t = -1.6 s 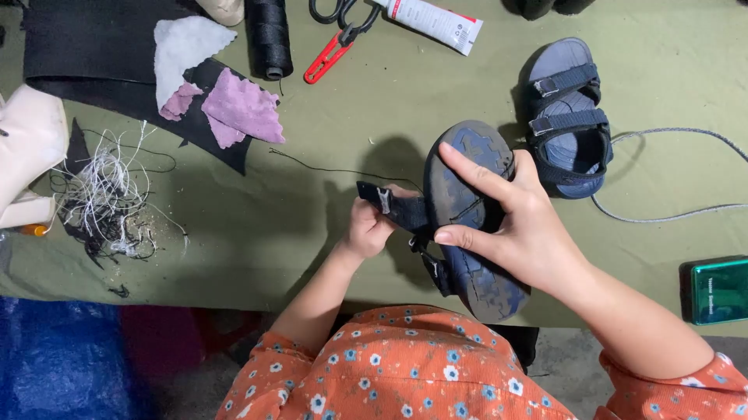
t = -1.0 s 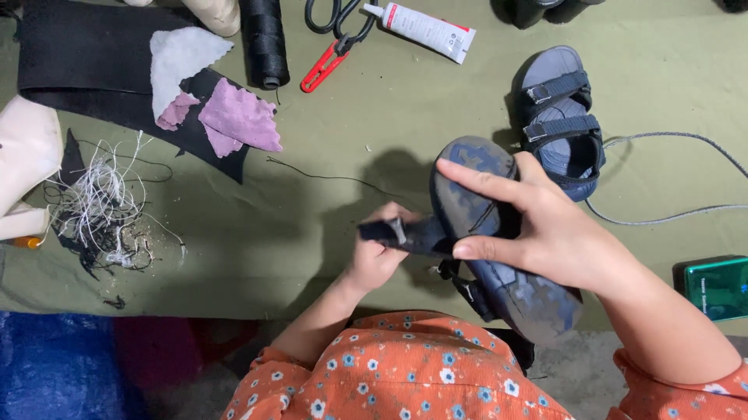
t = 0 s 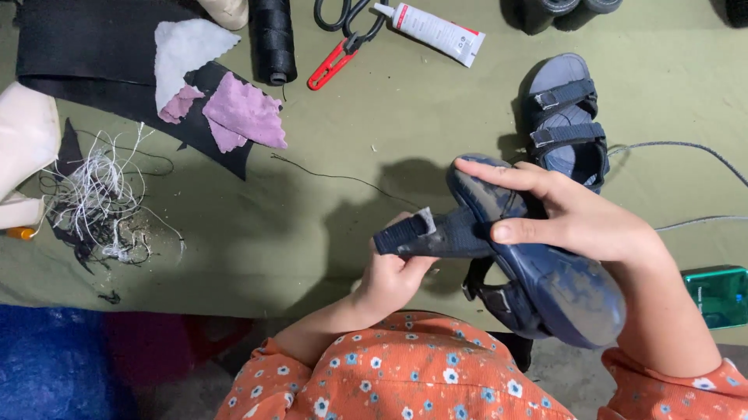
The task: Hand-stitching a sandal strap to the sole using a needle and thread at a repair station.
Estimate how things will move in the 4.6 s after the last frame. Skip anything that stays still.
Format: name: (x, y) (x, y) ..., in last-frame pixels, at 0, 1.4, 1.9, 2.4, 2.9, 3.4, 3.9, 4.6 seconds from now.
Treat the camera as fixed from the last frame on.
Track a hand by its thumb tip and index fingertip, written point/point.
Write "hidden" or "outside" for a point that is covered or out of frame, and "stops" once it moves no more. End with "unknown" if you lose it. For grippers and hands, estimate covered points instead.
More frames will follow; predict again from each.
navy sandal with loose front strap: (524, 254) (497, 260) (508, 252) (520, 252) (524, 258) (525, 251) (524, 248) (519, 244)
left hand: (439, 246)/(434, 237) (424, 249)/(419, 250) (436, 246)/(437, 237) (450, 251)/(444, 256) (453, 249)/(455, 246) (453, 249)/(451, 247) (443, 236)/(446, 224) (447, 246)/(448, 236)
right hand: (493, 231)/(461, 165) (511, 258)/(491, 183) (531, 239)/(497, 170) (536, 234)/(500, 167) (539, 246)/(502, 176) (533, 236)/(495, 167) (526, 231)/(494, 166) (526, 228)/(486, 160)

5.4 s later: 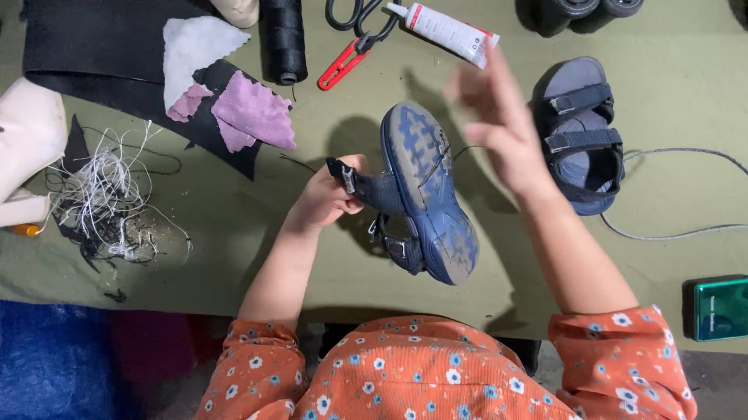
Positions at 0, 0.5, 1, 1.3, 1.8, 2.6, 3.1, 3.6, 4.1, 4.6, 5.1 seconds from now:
navy sandal with loose front strap: (421, 196) (412, 169) (414, 164) (415, 162) (414, 164) (413, 164) (417, 158) (417, 151) (418, 150) (416, 157) (416, 169)
wooden-handled stitching awl: hidden hidden hidden hidden hidden hidden hidden (357, 170) (361, 169) (366, 170) (367, 192)
length of black thread: (465, 148) (489, 179) (487, 146) (497, 122) (472, 109) (420, 148) (428, 143) (440, 129) (438, 128) (423, 129) (430, 138)
left hand: (359, 195)/(351, 187) (350, 182)/(344, 178) (360, 174)/(346, 177) (361, 174)/(345, 176) (362, 174)/(348, 179) (367, 176)/(358, 180) (374, 173)/(371, 174) (378, 163)/(370, 154) (380, 162)/(370, 154) (381, 165)/(373, 155) (385, 185)/(374, 180)
right hand: (470, 136)/(485, 43) (531, 188)/(539, 198) (646, 125)/(629, 143) (629, 77)/(608, 91) (522, 100)/(526, 106) (439, 164)/(444, 171) (441, 161)/(445, 172) (459, 140)/(480, 153) (464, 112)/(482, 141) (453, 142)/(437, 122) (431, 170)/(440, 145)

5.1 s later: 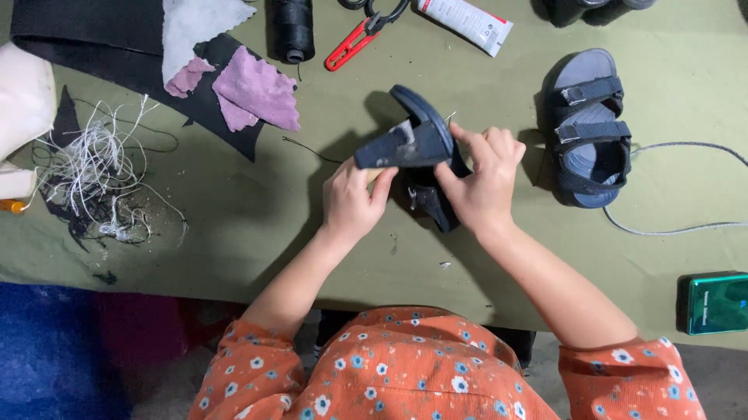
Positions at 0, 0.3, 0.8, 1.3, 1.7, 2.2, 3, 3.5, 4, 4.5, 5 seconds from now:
navy sandal with loose front strap: (425, 154) (421, 176) (422, 183) (420, 188) (419, 188) (420, 187) (413, 194) (406, 194) (399, 198) (404, 193) (414, 177)
wooden-handled stitching awl: (374, 176) (377, 222) hidden hidden hidden hidden (395, 265) hidden hidden hidden hidden
length of black thread: (451, 118) (446, 147) stops
left hand: (393, 170)/(382, 164) (376, 211)/(406, 194) (401, 220)/(403, 183) (402, 232)/(403, 230) (415, 229)/(404, 197) (419, 236)/(411, 204) (410, 244)/(414, 241) (397, 227)/(397, 228) (399, 207)/(399, 178) (411, 222)/(399, 189) (395, 223)/(386, 179)
right hand: (440, 156)/(452, 131) (438, 178)/(451, 160) (440, 177)/(452, 167) (443, 185)/(452, 175) (438, 185)/(447, 172) (441, 184)/(447, 171) (436, 191)/(444, 183) (423, 201)/(434, 200) (417, 200)/(435, 205) (425, 195)/(427, 164) (436, 186)/(434, 163)

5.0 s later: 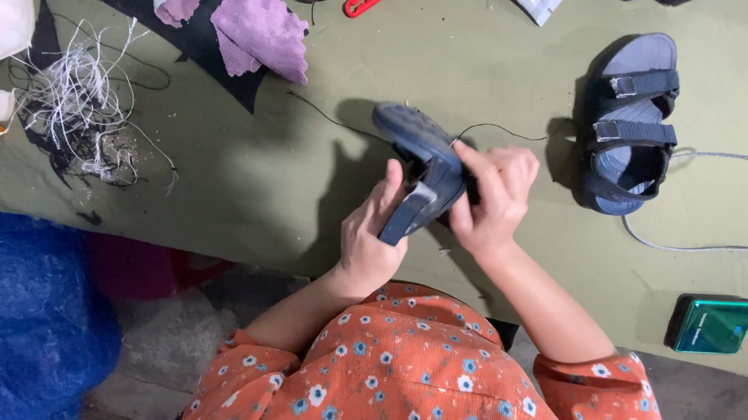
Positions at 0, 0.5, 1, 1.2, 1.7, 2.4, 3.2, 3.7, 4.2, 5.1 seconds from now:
navy sandal with loose front strap: (428, 163) (427, 171) (428, 176) (426, 175) (428, 186) (425, 186) (423, 189) (419, 186) (413, 191) (441, 195)
left hand: (400, 209)/(396, 161) (412, 216)/(414, 169) (397, 209)/(407, 212) (391, 214)/(395, 193) (399, 217)/(386, 243) (391, 227)/(381, 254) (387, 225)/(373, 259) (382, 221)/(374, 257) (378, 225)/(378, 258) (399, 219)/(413, 196)
right hand: (451, 177)/(452, 150) (453, 182)/(453, 158) (462, 183)/(458, 161) (455, 185)/(452, 161) (457, 190)/(460, 172) (451, 199)/(451, 178) (444, 198)/(449, 183) (443, 189)/(449, 177) (441, 193)/(446, 178) (503, 221)/(495, 152)

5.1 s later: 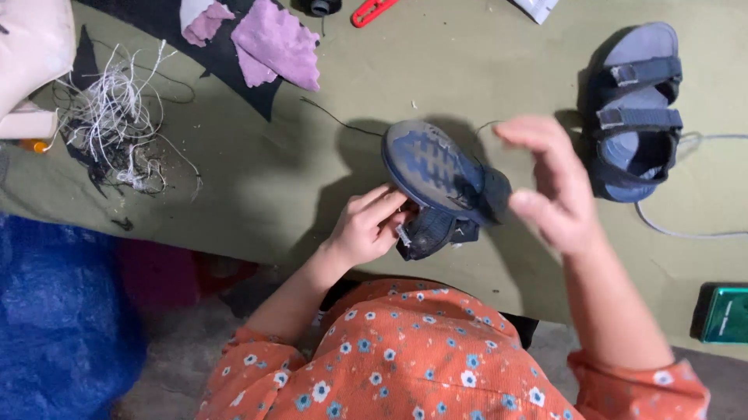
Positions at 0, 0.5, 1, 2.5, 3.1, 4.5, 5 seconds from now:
navy sandal with loose front strap: (444, 187) (482, 208) (477, 235) (451, 267) (444, 278) (487, 214) (472, 253)
wooden-handled stitching awl: hidden hidden hidden (415, 259) (413, 275) hidden (401, 284)
left hand: (405, 211)/(417, 189) (447, 209)/(432, 208) (426, 234)/(421, 241) (391, 259)/(400, 263) (400, 272)/(383, 284) (438, 184)/(427, 193) (438, 293)/(411, 296)
right hand: (502, 203)/(492, 140) (448, 157)/(468, 163) (441, 198)/(475, 192) (424, 217)/(454, 223) (416, 236)/(450, 239) (474, 259)/(487, 109) (483, 287)/(447, 222)

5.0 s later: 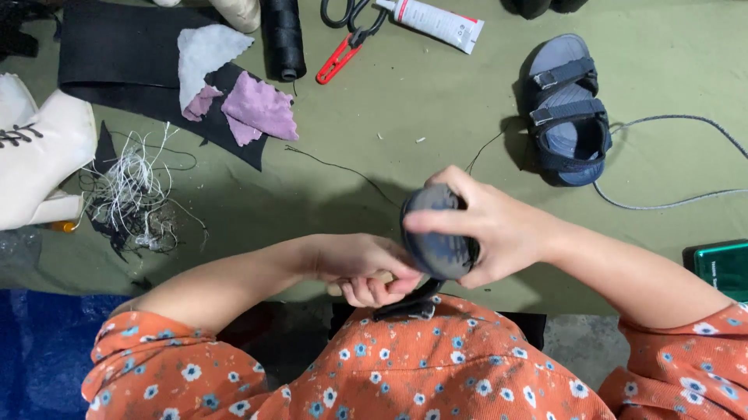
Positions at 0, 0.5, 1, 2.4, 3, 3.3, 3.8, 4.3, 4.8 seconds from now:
navy sandal with loose front strap: (439, 243) (444, 251) (451, 244) (479, 195) (450, 173) (450, 168) (454, 172) (458, 163) (454, 164)
wooden-handled stitching awl: (381, 278) (376, 291) hidden (419, 237) (341, 187) (328, 196) (314, 207) stops
left hand: (414, 280)/(390, 286) (421, 289)/(396, 301) (424, 273)/(398, 289) (416, 243)/(403, 266) (357, 195)/(352, 177) (324, 203)/(324, 190) (372, 184)/(363, 161) (462, 209)/(476, 195) (455, 212)/(472, 200)
right hand: (458, 273)/(410, 217) (470, 289)/(415, 235) (466, 277)/(430, 222) (485, 247)/(477, 144) (485, 150)/(457, 141) (484, 138)/(483, 100) (512, 153)/(542, 112) (524, 152)/(517, 128) (479, 143)/(468, 127)

